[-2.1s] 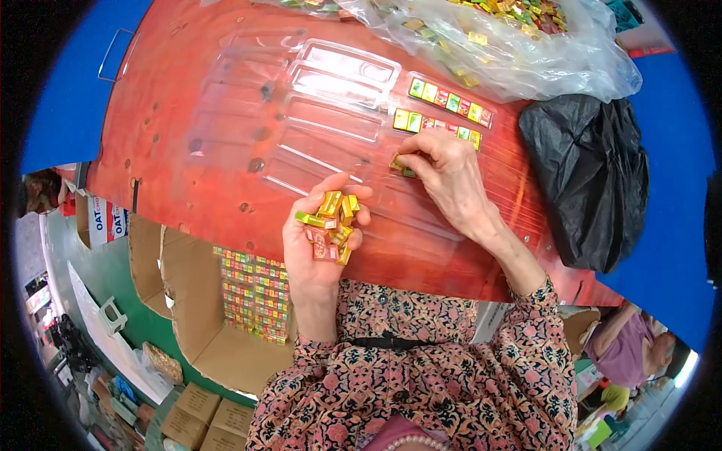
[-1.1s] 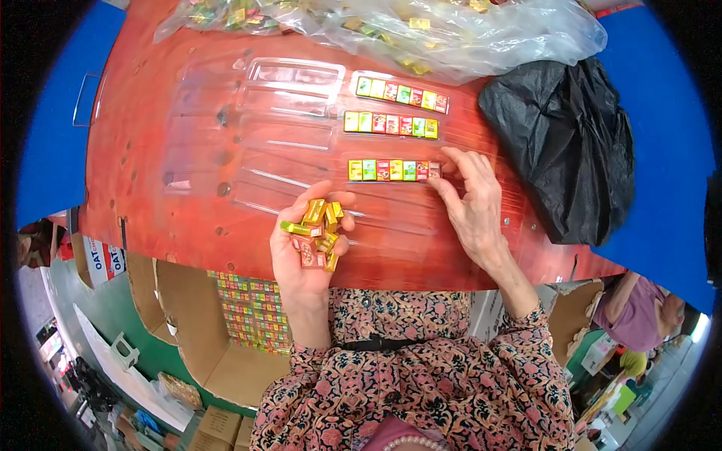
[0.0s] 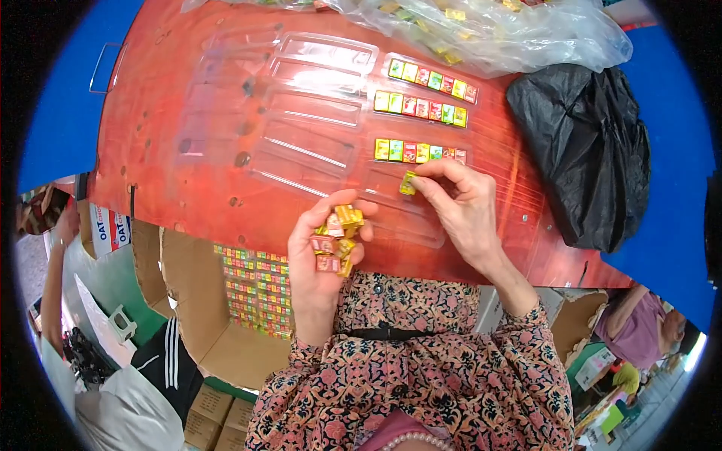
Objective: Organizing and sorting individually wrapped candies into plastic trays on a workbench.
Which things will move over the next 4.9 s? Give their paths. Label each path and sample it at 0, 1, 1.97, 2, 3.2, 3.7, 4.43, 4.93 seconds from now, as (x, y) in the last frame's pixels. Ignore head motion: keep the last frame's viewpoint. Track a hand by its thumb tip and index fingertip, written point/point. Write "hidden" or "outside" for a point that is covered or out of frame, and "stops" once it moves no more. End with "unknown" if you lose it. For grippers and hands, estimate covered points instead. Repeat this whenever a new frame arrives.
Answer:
handful of wrapped candies: (336, 238) (359, 241) (370, 250) (375, 248) (364, 233) (369, 219) (362, 190) (326, 177)
yellow wrapped candy: (407, 183) (391, 181) stops
gold-yellow wrapped candy: hidden hidden (388, 217) (389, 215) (431, 189) stops
large clear bag of candies: (479, 28) (479, 28) (479, 28) (479, 28) (479, 28) (479, 28) (479, 28) outside
left hand: (317, 206)/(350, 190) (344, 210)/(374, 194) (363, 204)/(393, 193) (364, 202)/(397, 192) (331, 185)/(389, 176) (338, 180)/(392, 164) (342, 163)/(369, 146) (312, 152)/(331, 141)
right hand: (422, 180)/(420, 174) (423, 218)/(429, 193) (396, 220)/(391, 208) (398, 219)/(393, 207) (439, 184)/(436, 174) (436, 207)/(440, 187) (479, 73)/(480, 56) outside

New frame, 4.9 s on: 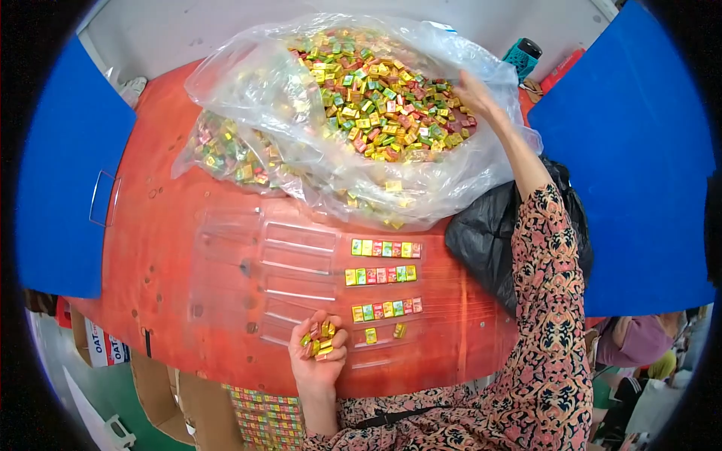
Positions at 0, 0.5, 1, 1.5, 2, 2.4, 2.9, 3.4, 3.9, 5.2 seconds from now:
handful of wrapped candies: (319, 338) (307, 336) (314, 330) (316, 340) (317, 337) (316, 336) (319, 335) (317, 346) (302, 356) (362, 388)
large clear bag of candies: (361, 118) (338, 128) (355, 125) stops
left hand: (304, 320)/(318, 313) (291, 320)/(303, 309) (298, 312)/(313, 305) (298, 323)/(313, 313) (299, 318)/(312, 314) (301, 320)/(313, 310) (302, 320)/(316, 311) (300, 330)/(313, 321) (286, 339)/(299, 329) (350, 369)/(370, 366)
right hand: (454, 88)/(457, 78) (416, 86)/(421, 85) (421, 80)/(427, 83) (416, 70)/(408, 84) (417, 103)/(418, 97) (415, 97)/(420, 97) (390, 134)/(386, 125) (383, 114)/(382, 112) (363, 122)/(367, 113) (383, 327)/(382, 322)

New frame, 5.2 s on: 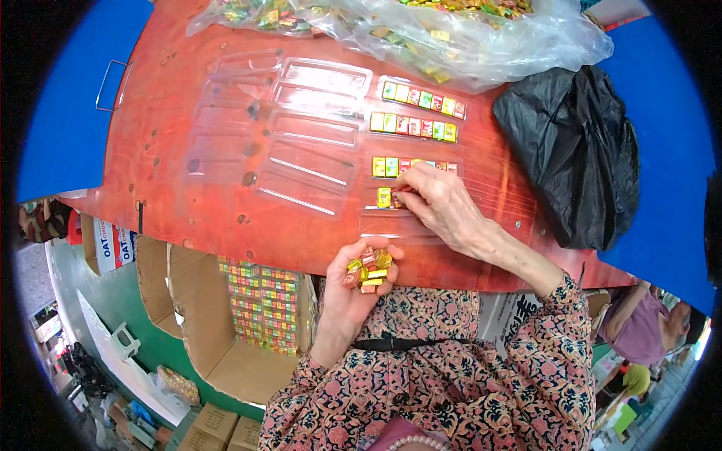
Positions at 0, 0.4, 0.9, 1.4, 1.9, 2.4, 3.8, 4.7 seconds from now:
handful of wrapped candies: (369, 269) (364, 266) (350, 252) (343, 249) (361, 238) (355, 229) (350, 209) (365, 210)
left hand: (358, 241)/(383, 242) (352, 238)/(379, 237) (334, 225)/(361, 218) (323, 221)/(352, 214) (343, 209)/(379, 197) (332, 203)/(372, 186) (326, 191)/(366, 162) (347, 190)/(385, 170)
right hand: (408, 195)/(407, 188) (439, 195)/(442, 186) (416, 206)/(414, 199) (441, 196)/(442, 191) (435, 181)/(416, 186) (430, 232)/(420, 217) (357, 245)/(358, 222) (383, 240)/(377, 227)

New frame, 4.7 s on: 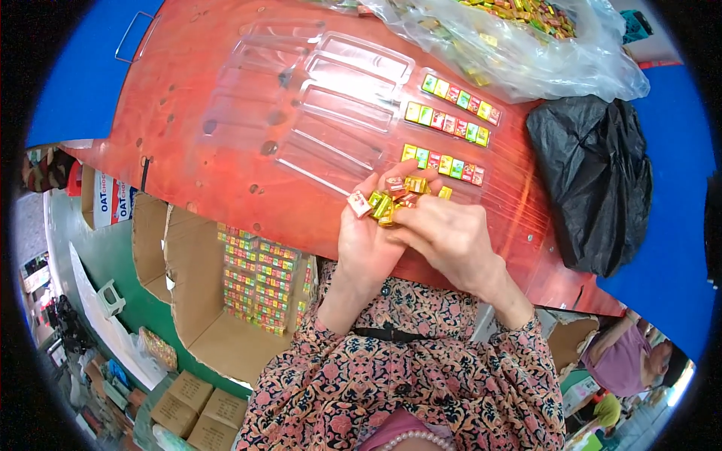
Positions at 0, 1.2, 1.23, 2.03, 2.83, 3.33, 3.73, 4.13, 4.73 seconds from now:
handful of wrapped candies: (389, 198) (398, 203) (397, 204) (368, 202) (360, 203) (337, 203) (329, 215) (343, 217) (365, 218)
green wrapped candy: hidden hidden hidden hidden hidden (537, 22) (489, 93) (430, 192) (426, 190)
left hand: (374, 175)/(415, 162) (389, 182)/(403, 172) (390, 184)/(401, 173) (365, 190)/(371, 173) (354, 191)/(361, 171) (329, 192)/(333, 173) (318, 205)/(324, 185) (334, 205)/(342, 185) (360, 203)/(368, 186)
right hand: (406, 232)/(402, 218) (423, 190)/(420, 185) (422, 189)/(419, 184) outside/(474, 1) (528, 16)/(536, 16) (527, 22)/(534, 15) (498, 97)/(497, 87) (440, 190)/(440, 181) (450, 199)/(454, 194)

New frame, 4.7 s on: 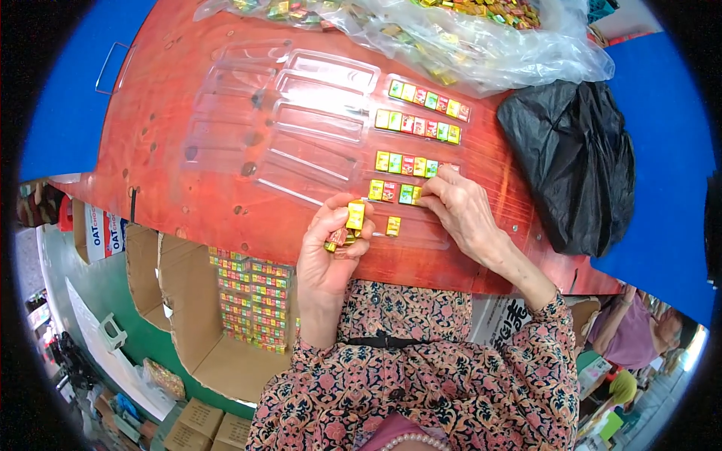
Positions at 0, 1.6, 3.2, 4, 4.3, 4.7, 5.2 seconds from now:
handful of wrapped candies: (346, 227) hidden (365, 214) (347, 210) stops
pink wrapped candy: hidden hidden (365, 249) (434, 198) (431, 202) (423, 199) (419, 200)
right hand: (430, 200)/(432, 194) (445, 214)/(435, 199) (384, 258)/(373, 246) (442, 193)/(430, 188) (439, 193)/(430, 195) (428, 199)/(432, 192) (457, 183)/(436, 189)

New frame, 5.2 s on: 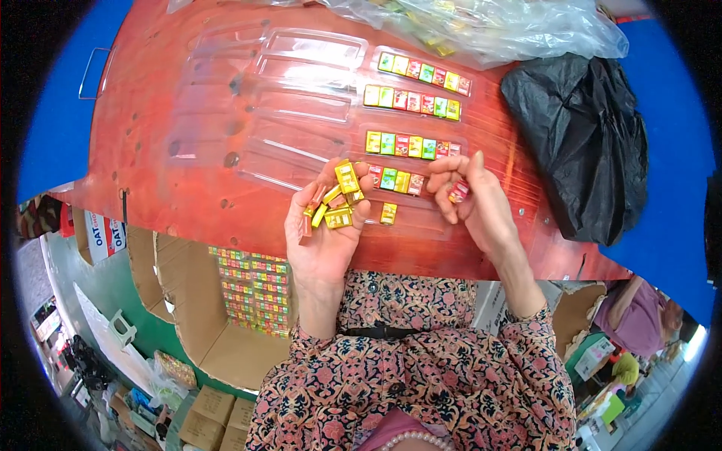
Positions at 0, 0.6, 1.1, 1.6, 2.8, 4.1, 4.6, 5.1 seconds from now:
red wrapped candy: (459, 193) (477, 190) hidden hidden (415, 183) (409, 178) stops
right hand: (458, 165)/(435, 171) (445, 186)/(445, 177) (429, 189)/(424, 179) (437, 197)/(432, 183) (427, 184)/(430, 181) (456, 183)/(444, 176) (403, 225)/(396, 215) (403, 228)/(402, 211)

